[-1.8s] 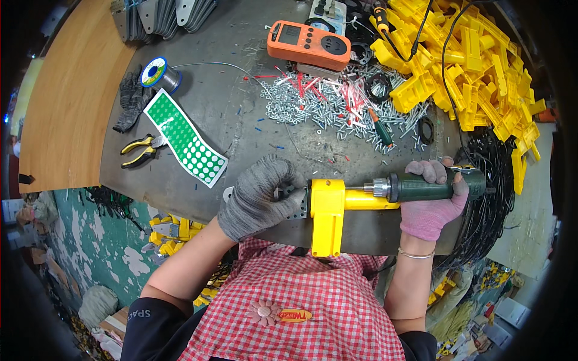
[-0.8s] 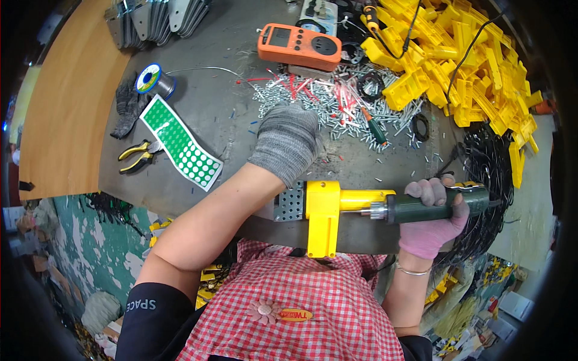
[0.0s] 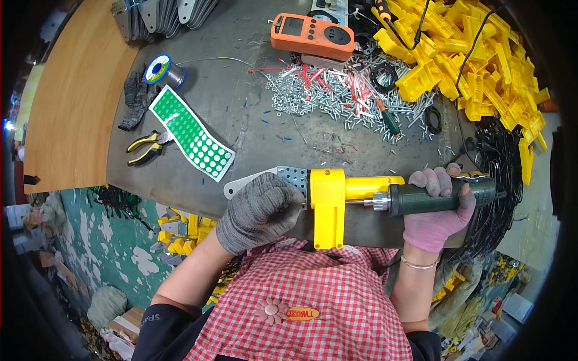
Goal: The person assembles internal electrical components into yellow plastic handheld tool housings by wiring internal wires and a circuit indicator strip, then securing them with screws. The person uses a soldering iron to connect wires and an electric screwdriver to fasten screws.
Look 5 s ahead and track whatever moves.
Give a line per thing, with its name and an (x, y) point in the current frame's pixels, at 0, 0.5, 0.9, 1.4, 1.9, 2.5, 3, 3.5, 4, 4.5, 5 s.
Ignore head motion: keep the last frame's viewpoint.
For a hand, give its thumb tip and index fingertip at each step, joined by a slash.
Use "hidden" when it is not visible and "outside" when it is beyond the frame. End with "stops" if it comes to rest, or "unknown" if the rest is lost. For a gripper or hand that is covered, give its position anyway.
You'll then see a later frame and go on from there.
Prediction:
dark green electric screwdriver: (430, 197) (428, 199) (428, 200) (429, 201) (445, 202) (467, 195) (479, 192) stops
assembled yellow tool with metal plate and cord: (327, 190) (326, 191) (325, 191) (327, 191) (323, 190) (313, 191) (228, 169) (228, 169) (228, 169) (228, 169) (238, 165)
green dot sticker sheet: (191, 134) (191, 134) (191, 134) (191, 134) (191, 134) (191, 134) (181, 122) (194, 101) (205, 86) (214, 90) (207, 88)
left hand: (295, 208)/(299, 201) (295, 210)/(299, 202) (294, 211)/(295, 202) (296, 210)/(299, 204) (290, 211)/(293, 207) (284, 250)/(308, 245) (174, 159)/(174, 139) (197, 126)/(192, 121) (210, 123)/(208, 115) (217, 125)/(213, 116) (230, 128)/(208, 99)
right hand: (470, 189)/(459, 170) (469, 190)/(459, 171) (469, 193)/(459, 177) (469, 196)/(459, 176) (488, 192)/(467, 169) (461, 148)/(465, 132) (333, 20)/(344, 20) (225, 105)/(225, 90) (217, 109)/(214, 97) (221, 109)/(221, 105) (305, 39)/(311, 27)

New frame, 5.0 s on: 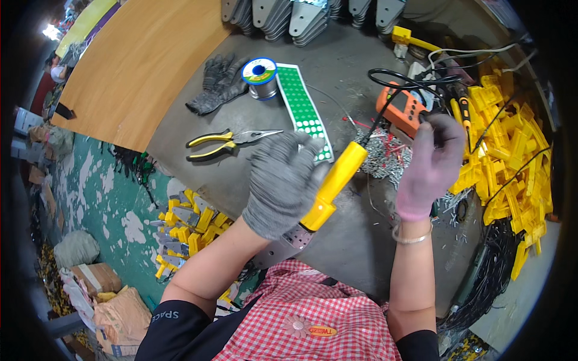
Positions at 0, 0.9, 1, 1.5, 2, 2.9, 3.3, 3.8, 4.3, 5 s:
assembled yellow tool with metal plate and cord: (318, 206) (186, 245) hidden hidden hidden hidden hidden hidden hidden hidden
gray metal heating plate with white wires: hidden hidden hidden hidden outside (362, 233) (364, 236) (369, 236) (378, 242) (378, 242)
black plastic spacer ring: hidden (448, 173) (444, 165) (453, 225) (412, 247) (438, 257) (417, 257) (413, 253) (408, 250) (408, 250)
yellow plastic housing half: hidden hidden hidden hidden hidden hidden hidden hidden (472, 217) (418, 197)
yellow plastic housing half: hidden hidden hidden hidden hidden hidden hidden hidden (473, 164) (430, 166)
left hand: (321, 169)/(318, 138) (197, 264)/(199, 250) (187, 253)/(183, 241) (261, 22)/(251, 16) (223, 6)/(209, 4) (402, 251)/(402, 243) (395, 266)/(411, 238) (407, 266)/(424, 236) (475, 236)/(468, 209) (403, 214)/(411, 191)
right hand: (415, 128)/(423, 120) (441, 167)/(444, 169) (435, 162)/(444, 171) (434, 226)/(440, 226) (399, 261)/(406, 258) (432, 260)/(431, 254) (407, 258)/(427, 228) (476, 204)/(476, 209) (463, 231)/(457, 232) (445, 218)/(446, 215)

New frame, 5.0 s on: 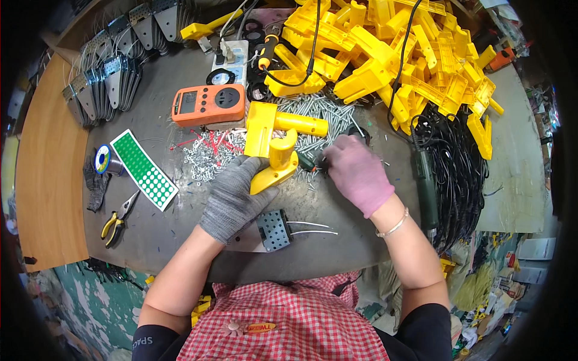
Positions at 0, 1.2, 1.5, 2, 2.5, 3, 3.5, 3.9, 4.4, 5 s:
dark green electric screwdriver: (426, 188) (426, 188) (426, 188) (426, 188) (426, 188) (426, 188) (426, 188) (426, 188) (411, 194) (377, 206)
gray metal heating plate with white wires: (258, 234) (258, 234) (258, 234) (258, 234) (247, 237) (235, 241) (235, 243) stops
black plastic spacer ring: (286, 227) hidden hidden hidden hidden (284, 240) (281, 241) (278, 242) (275, 244) (271, 245)
yellow plastic housing half: (278, 165) (302, 201) (298, 198) (308, 194) (340, 207) (346, 195) (300, 226) (294, 225) stops
left hand: (273, 192)/(265, 166) (288, 229)/(279, 202) (286, 227)/(276, 199) (290, 227)/(281, 198) (306, 239)/(306, 204) (289, 250)/(286, 195) (285, 258)/(283, 200) (274, 257)/(286, 211) (279, 256)/(285, 208) (272, 261)/(279, 214)
right hand: (334, 163)/(332, 158) (321, 211)/(322, 196) (319, 207)/(320, 194) (290, 223)/(299, 208) (354, 207)/(326, 196) (360, 213)/(361, 192) (323, 249)/(317, 228) (361, 206)/(362, 192) (405, 200)/(402, 192) (404, 194)/(396, 176)

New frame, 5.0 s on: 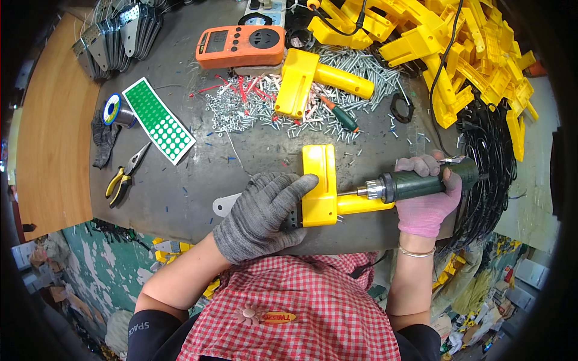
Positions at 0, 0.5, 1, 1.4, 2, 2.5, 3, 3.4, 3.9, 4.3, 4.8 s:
black plastic spacer ring: (300, 212) (291, 206) stops
yellow plastic housing half: (325, 192) (313, 191) stops
left hand: (297, 230)/(315, 175) (243, 124)/(240, 108) (247, 138)/(246, 130) (267, 149)/(264, 134) (272, 200)/(274, 188) (277, 207)/(272, 188) (281, 207)/(272, 188) (283, 208)/(277, 190) (285, 210)/(275, 189) (278, 207)/(273, 190) (279, 208)/(274, 193)
right hand: (449, 174)/(442, 154) (449, 169)/(438, 144) (447, 167)/(435, 141) (445, 168)/(433, 140) (449, 172)/(437, 149) (450, 171)/(438, 150) stops

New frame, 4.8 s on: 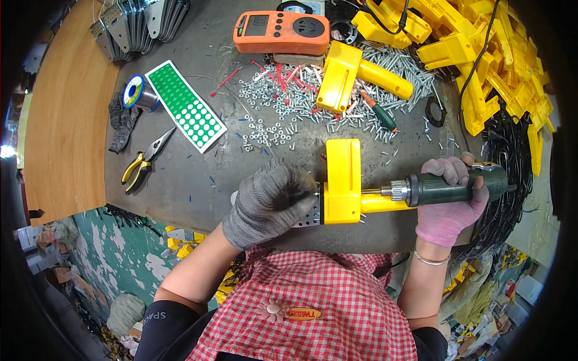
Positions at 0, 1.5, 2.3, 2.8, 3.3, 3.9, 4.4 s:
dark green electric screwdriver: (444, 188) (440, 208) (439, 213) (441, 210) (480, 135) (485, 117) (485, 117)
gray metal heating plate with white wires: (282, 203) (268, 194) (267, 195) (267, 193) (282, 218) (276, 194) hidden
black plastic spacer ring: (322, 203) (312, 199) (310, 199) hidden hidden hidden hidden
yellow plastic housing half: (347, 190) (338, 187) (336, 187) (333, 185) (332, 234) (327, 208) (328, 223)
left hand: (312, 204)/(309, 188) (300, 221)/(299, 220) (302, 223)/(303, 220) (300, 226)/(307, 211) (289, 249)/(288, 229) (297, 232)/(284, 208) (430, 180)/(452, 165)
right hand: (484, 183)/(473, 158) (481, 204)/(471, 175) (479, 211)/(470, 183) (477, 208)/(469, 179) (469, 146)/(487, 131) (512, 174)/(514, 176) (535, 158)/(531, 164)

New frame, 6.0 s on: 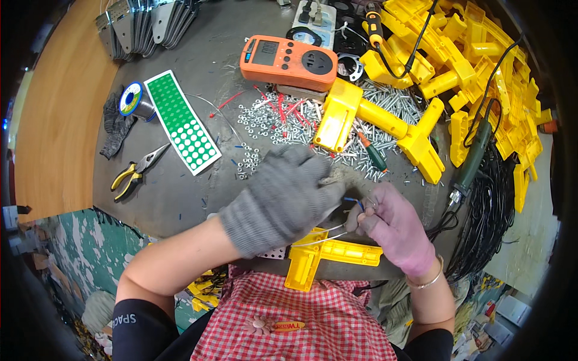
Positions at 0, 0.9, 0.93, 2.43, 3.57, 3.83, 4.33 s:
left hand: (329, 203)/(333, 185) (326, 217)/(337, 197) (323, 218)/(336, 198) (350, 253)/(365, 239) (337, 212)/(347, 193) (333, 213)/(344, 198) (333, 222)/(346, 207)
right hand: (362, 218)/(356, 205) (347, 205)/(346, 216) (346, 206)/(345, 218) (357, 207)/(358, 208) (361, 206)/(360, 211) (363, 213)/(364, 217) (359, 222)/(358, 224)

